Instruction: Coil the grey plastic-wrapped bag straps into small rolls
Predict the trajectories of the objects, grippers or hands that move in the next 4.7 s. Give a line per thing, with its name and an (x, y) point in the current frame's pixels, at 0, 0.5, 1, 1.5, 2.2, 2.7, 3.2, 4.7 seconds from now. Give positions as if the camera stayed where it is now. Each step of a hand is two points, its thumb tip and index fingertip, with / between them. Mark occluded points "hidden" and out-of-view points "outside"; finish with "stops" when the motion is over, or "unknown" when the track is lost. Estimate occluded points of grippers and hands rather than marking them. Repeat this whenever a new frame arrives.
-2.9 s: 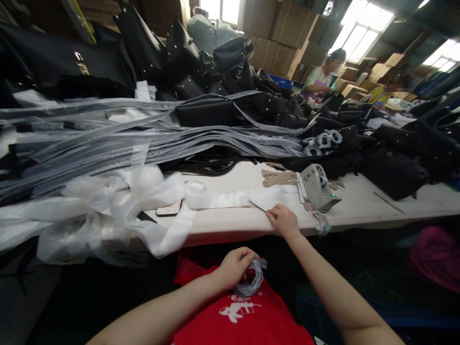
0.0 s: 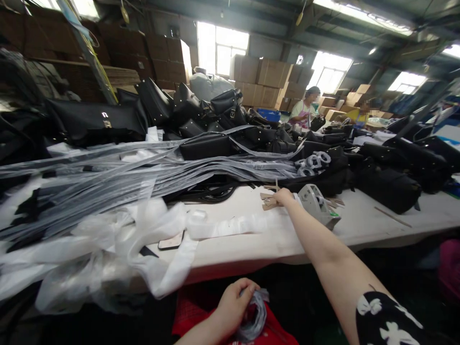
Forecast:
grey plastic-wrapped strap: (254, 314) (261, 318) (261, 317) (260, 317) (259, 318) (257, 314) (261, 316) (262, 322)
paper strip: (277, 187) (256, 236) (255, 235) (256, 233) (256, 227) (275, 308) (273, 312) (268, 293)
paper strip: hidden hidden hidden hidden (253, 233) (261, 238) stops
left hand: (257, 283)/(258, 292) (264, 288)/(267, 295) (263, 287)/(266, 294) (264, 289)/(267, 296) (262, 289)/(265, 295) (260, 285)/(264, 292) (262, 289)/(265, 293) (266, 299)/(262, 302)
right hand: (272, 190)/(275, 189) (268, 248)/(265, 236) (266, 243)/(265, 244) (267, 242)/(266, 244) (267, 236)/(267, 233) (285, 308)/(291, 317) (277, 310)/(282, 318) (262, 286)/(260, 293)

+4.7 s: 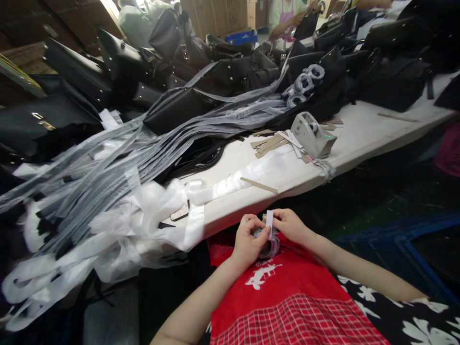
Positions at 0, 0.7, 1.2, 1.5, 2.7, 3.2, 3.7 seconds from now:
grey plastic-wrapped strap: (267, 243) (267, 242) (270, 241) (269, 243) (271, 227) hidden hidden
paper strip: (270, 223) (266, 225) (270, 226) (268, 234) (268, 218) hidden hidden
left hand: (268, 228)/(265, 231) (267, 229)/(261, 224) (273, 231)/(265, 226) (276, 238)/(268, 231) (272, 220)/(273, 215) unknown
right hand: (263, 220)/(264, 226) (268, 215)/(266, 223) (269, 229)/(269, 229) (270, 229)/(270, 231) (317, 153)/(320, 138) (326, 132)/(327, 137) (332, 149)/(334, 153)

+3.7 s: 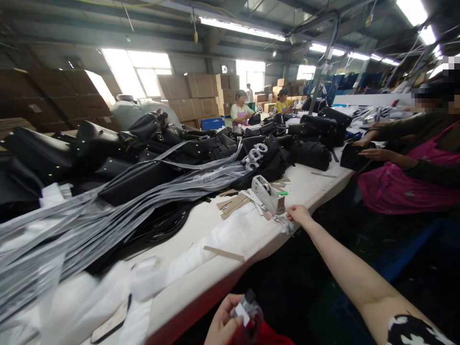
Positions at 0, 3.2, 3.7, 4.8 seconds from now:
right hand: (285, 207)/(287, 211) (238, 228)/(238, 229) (247, 243)/(243, 240) (239, 224)/(233, 233)

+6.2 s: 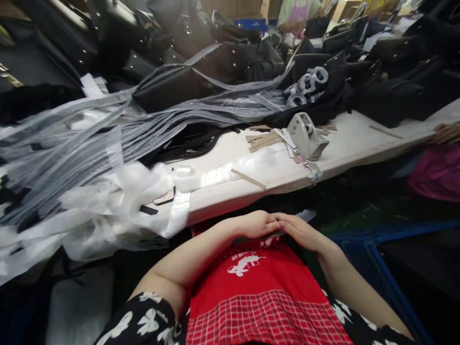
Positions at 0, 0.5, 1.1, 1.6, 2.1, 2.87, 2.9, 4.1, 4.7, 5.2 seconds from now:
grey plastic-wrapped strap: (277, 233) (271, 219) (266, 205) (287, 212) (285, 205) (275, 200) (277, 201) (288, 208) (265, 183) (274, 194)
left hand: (286, 230)/(274, 244) (240, 224)/(237, 237) (264, 178)/(265, 180) (285, 203)/(287, 223) (285, 200)/(283, 211) (273, 195)/(271, 194) (276, 199)/(272, 198) (288, 205)/(280, 221) (254, 164)/(270, 180) (282, 202)/(272, 205)
right hand: (282, 222)/(277, 221) (304, 213)/(304, 218) (275, 221)/(261, 239) (288, 217)/(282, 202) (293, 214)/(287, 228) (288, 224)/(279, 236) (294, 217)/(285, 230) (295, 203)/(292, 209) (283, 216)/(281, 214) (287, 204)/(284, 210)

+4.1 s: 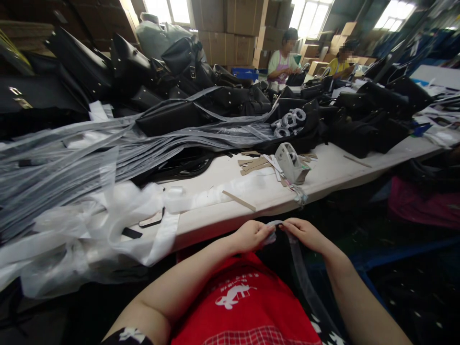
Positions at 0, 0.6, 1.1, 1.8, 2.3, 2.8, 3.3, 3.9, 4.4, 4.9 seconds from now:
grey plastic-wrapped strap: (277, 230) (255, 205) (263, 216) (254, 220) (257, 225) (252, 216) (254, 256) (246, 269) (242, 268) (245, 265)
paper strip: (239, 200) (239, 200) (239, 200) (239, 200) (239, 200) (239, 200) (239, 200) (239, 200) (233, 194) (261, 259)
left hand: (275, 227)/(269, 244) (244, 186)/(258, 201) (270, 223)/(261, 227) (248, 196)/(262, 220) (249, 206)/(255, 213) (246, 206)/(248, 205) (261, 237)/(262, 228) (250, 246)/(253, 252) (245, 245)/(249, 249) (247, 240)/(252, 247)
right hand: (283, 224)/(281, 231) (273, 238)/(271, 236) (274, 226)/(273, 232) (267, 212)/(257, 228) (258, 225)/(255, 223) (256, 222)/(254, 219) (255, 250)/(253, 252) (246, 253)/(245, 257) (243, 199)/(243, 201) (270, 255)/(278, 261)

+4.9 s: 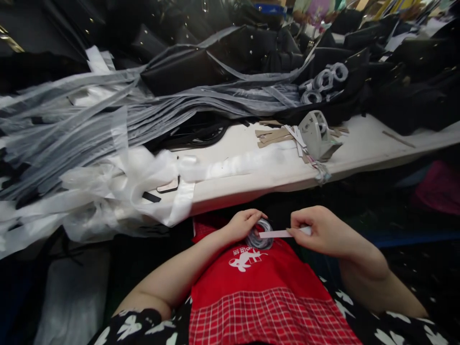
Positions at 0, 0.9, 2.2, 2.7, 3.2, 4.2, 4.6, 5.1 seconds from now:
grey plastic-wrapped strap: (260, 235) (258, 234) (263, 237) (259, 236) (262, 218) (263, 212) (267, 206) (265, 212)
paper strip: (280, 233) (276, 217) (275, 215) (269, 219) (274, 207) (279, 203) (282, 190) (288, 201)
left hand: (264, 213)/(267, 220) (261, 214)/(262, 221) (268, 224)/(262, 221) (269, 227)/(264, 223) (270, 213)/(265, 204) (277, 208)/(270, 200) (271, 200)/(265, 191) (269, 204)/(263, 197)
right hand: (290, 231)/(299, 237) (266, 220)/(272, 223) (267, 223)/(267, 227) (271, 225)/(261, 223) (278, 219)/(269, 208) (275, 216)/(270, 201) (293, 194)/(296, 175) (335, 133)/(332, 137)

